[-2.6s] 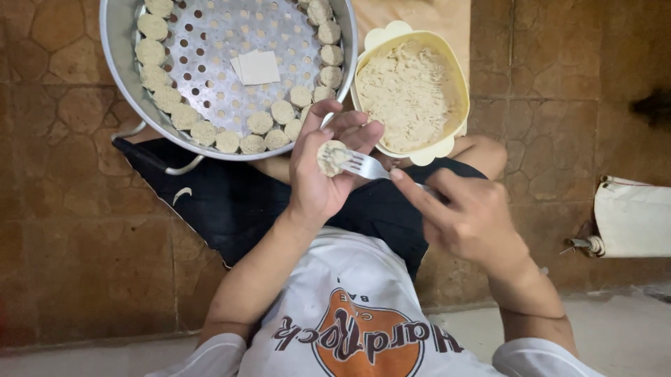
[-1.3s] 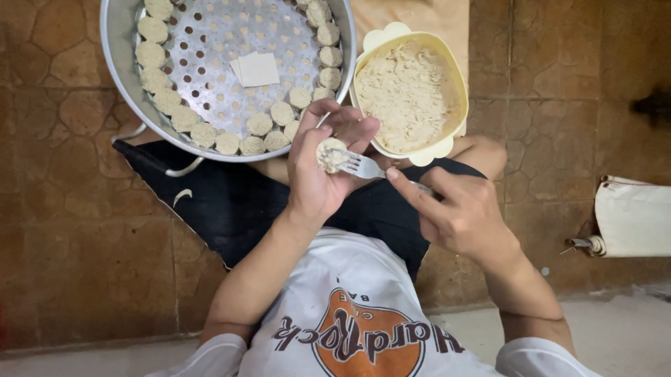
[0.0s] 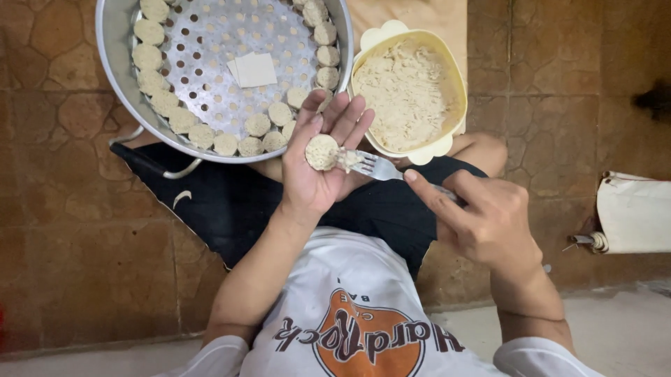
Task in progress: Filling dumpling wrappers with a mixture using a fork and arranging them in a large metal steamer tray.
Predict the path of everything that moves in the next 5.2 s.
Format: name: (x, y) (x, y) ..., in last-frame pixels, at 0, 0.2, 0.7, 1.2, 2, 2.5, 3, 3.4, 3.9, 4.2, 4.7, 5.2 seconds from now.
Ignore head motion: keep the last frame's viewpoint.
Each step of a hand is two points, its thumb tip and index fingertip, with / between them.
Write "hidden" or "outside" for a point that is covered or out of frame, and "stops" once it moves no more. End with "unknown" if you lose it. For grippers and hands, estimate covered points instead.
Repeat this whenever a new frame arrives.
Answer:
metal fork: (402, 176) (402, 178) (395, 179) (397, 175) (384, 183) (395, 177) (400, 174) (394, 182) (390, 182) (384, 185) (401, 175) (391, 185)
left hand: (319, 119)/(319, 93) (316, 115)/(315, 88) (316, 113)/(318, 86) (318, 115)/(319, 86) (320, 117)/(319, 94) (313, 115)/(315, 93) (315, 119)/(311, 91) (312, 122)/(307, 102) (318, 117)/(313, 88) (320, 120)/(313, 96) (324, 117)/(334, 83) (317, 122)/(312, 96)
right hand: (447, 197)/(406, 170) (450, 196)/(406, 172) (440, 195)/(396, 172) (442, 193)/(399, 169) (425, 203)/(385, 178) (437, 193)/(398, 172) (441, 191)/(405, 169) (437, 200)/(396, 174) (431, 199)/(395, 176) (427, 203)/(392, 178) (442, 191)/(405, 168) (434, 204)/(394, 178)

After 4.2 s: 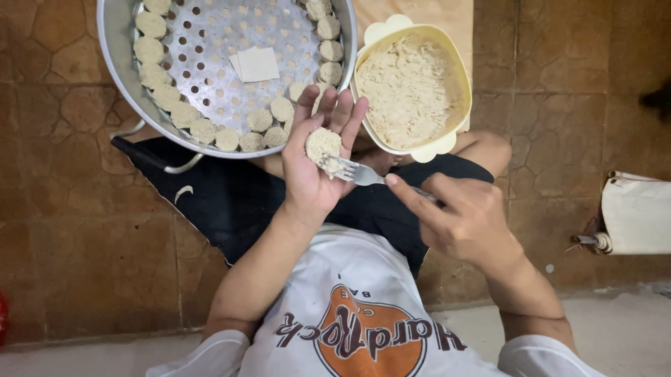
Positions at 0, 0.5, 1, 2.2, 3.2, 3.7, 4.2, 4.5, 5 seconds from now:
metal fork: (385, 181) (402, 171) (391, 181) (391, 170) (405, 165) (393, 174) (375, 177) (399, 171) (388, 173)
left hand: (320, 115)/(313, 90) (323, 112)/(334, 77) (318, 117)/(312, 91) (318, 116)/(317, 94) (319, 117)/(333, 77) (320, 116)/(315, 88) (319, 116)/(315, 93) (314, 117)/(312, 89) (321, 120)/(317, 86)
right hand: (427, 199)/(393, 174) (443, 187)/(405, 164) (435, 200)/(394, 174) (433, 185)/(393, 163) (445, 176)/(409, 158) (437, 193)/(394, 168) (419, 187)/(376, 170) (446, 182)/(400, 165) (431, 184)/(387, 167)

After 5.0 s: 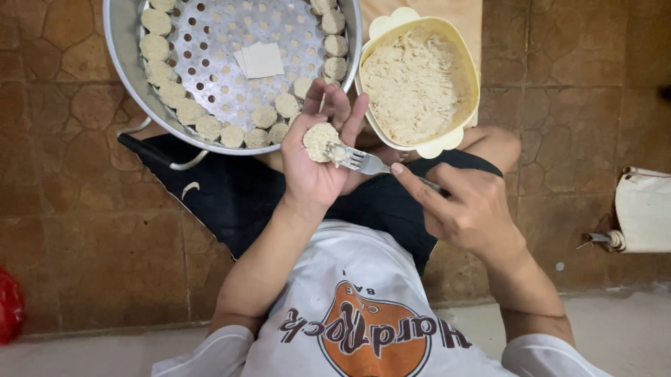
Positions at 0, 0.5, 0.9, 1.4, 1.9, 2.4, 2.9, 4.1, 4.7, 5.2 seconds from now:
metal fork: (391, 170) (388, 172) (381, 169) (403, 163) (389, 167) (390, 163) (408, 155) (470, 106) stops
round filled dumpling: (321, 142) (325, 148) (327, 147) (328, 143) (329, 144) (329, 146) (334, 141) (318, 134) (324, 133) (325, 128)
left hand: (324, 116)/(321, 81) (326, 122)/(321, 88) (329, 120)/(325, 86) (325, 109)/(340, 79) (331, 114)/(326, 86) (328, 114)/(325, 90) (338, 109)/(345, 77) (313, 101)/(323, 69) (316, 98)/(333, 66) (311, 95)/(335, 61)
right hand: (436, 181)/(391, 164) (433, 187)/(392, 166) (426, 179)/(383, 162) (441, 171)/(407, 154) (432, 179)/(389, 160) (436, 178)/(395, 157) (448, 170)/(414, 150) (493, 117)/(478, 104) (480, 116)/(470, 103) (389, 141)/(389, 107)

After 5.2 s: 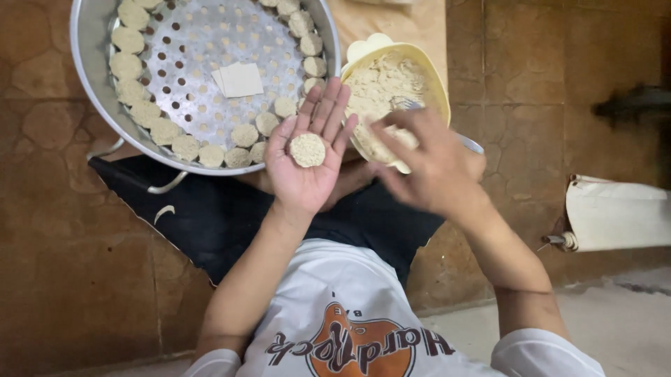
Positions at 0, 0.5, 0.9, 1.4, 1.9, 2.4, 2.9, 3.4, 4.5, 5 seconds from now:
round filled dumpling: (307, 150) (302, 140) (289, 91) (296, 87) (296, 98) hidden hidden hidden hidden (284, 93)
square dumpling wrapper: (242, 80) (242, 80) (242, 80) (242, 80) (242, 80) (242, 80) (236, 81) (236, 59) (304, 54) (319, 99)
left hand: (293, 118)/(315, 86) (264, 109)/(299, 76) (168, 105)/(176, 80) (158, 106)/(164, 90) (158, 107)/(164, 92) (155, 107)/(161, 93) (165, 110)/(170, 95) (183, 99)/(186, 76) (274, 79)/(256, 40) (311, 87)/(339, 51)
right hand: (371, 162)/(370, 130) (296, 152)/(278, 121) (299, 103)/(267, 72) (307, 88)/(288, 79) (295, 94)/(285, 94) (275, 100)/(254, 71) (260, 86)/(249, 73) (266, 70)/(243, 61) (331, 70)/(333, 75) (335, 167)/(336, 124)

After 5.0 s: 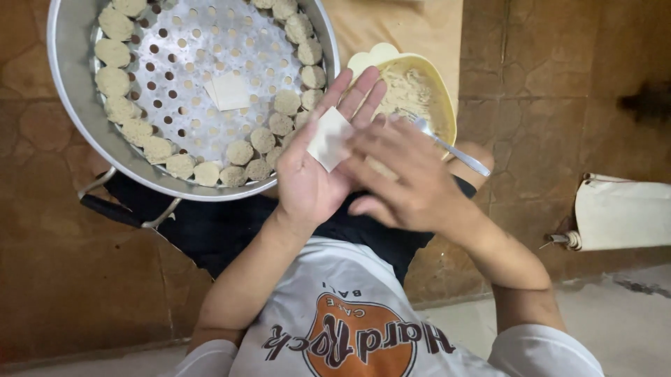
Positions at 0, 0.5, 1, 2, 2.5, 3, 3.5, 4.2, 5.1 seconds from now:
metal fork: (449, 149) (449, 149) (447, 134) (446, 84) (414, 154) (402, 151) (406, 151) (401, 150) (402, 142)
square dumpling wrapper: (329, 138) (349, 138) (338, 122) (329, 115) (332, 115) (332, 118) (334, 122) (338, 116) (336, 109)
left hand: (321, 121)/(352, 72) (341, 114)/(372, 80) (333, 108)/(348, 71) (327, 103)/(340, 70) (329, 105)/(340, 71) (328, 110)/(339, 76) (331, 112)/(342, 75) (335, 105)/(343, 73) (334, 101)/(340, 71)
right hand: (345, 206)/(347, 157) (346, 216)/(341, 143) (449, 145)/(456, 112) (460, 91)/(460, 99) (425, 146)/(440, 161) (418, 146)/(429, 151) (415, 151)/(428, 161) (411, 153)/(423, 164) (405, 141)/(417, 154)

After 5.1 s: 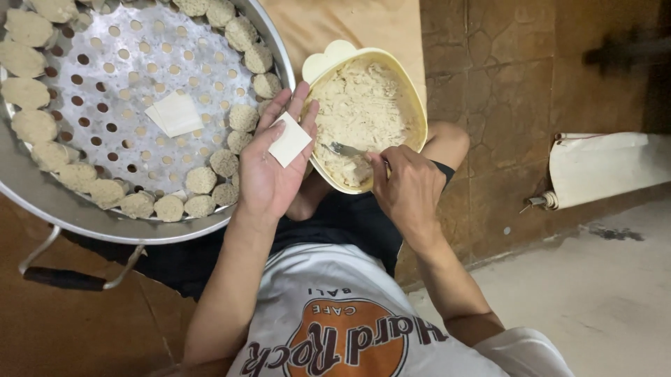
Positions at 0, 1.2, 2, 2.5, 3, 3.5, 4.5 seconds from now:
metal fork: (367, 156) (366, 153) (371, 154) (379, 152) (371, 167) (333, 186) (332, 214)
square dumpling wrapper: (287, 139) (290, 144) (289, 145) (287, 144) (285, 151) (274, 187) (272, 215)
left hand: (283, 129)/(286, 92) (286, 134)/(286, 97) (285, 135)/(288, 98) (280, 132)/(288, 97) (275, 137)/(287, 94) (249, 175)/(270, 115) (253, 213)/(261, 150)
right hand: (370, 154)/(385, 165) (372, 149)/(377, 158) (373, 151)/(378, 158) (383, 150)/(388, 157) (388, 168)/(369, 164) (366, 194)/(335, 180) (365, 214)/(340, 206)

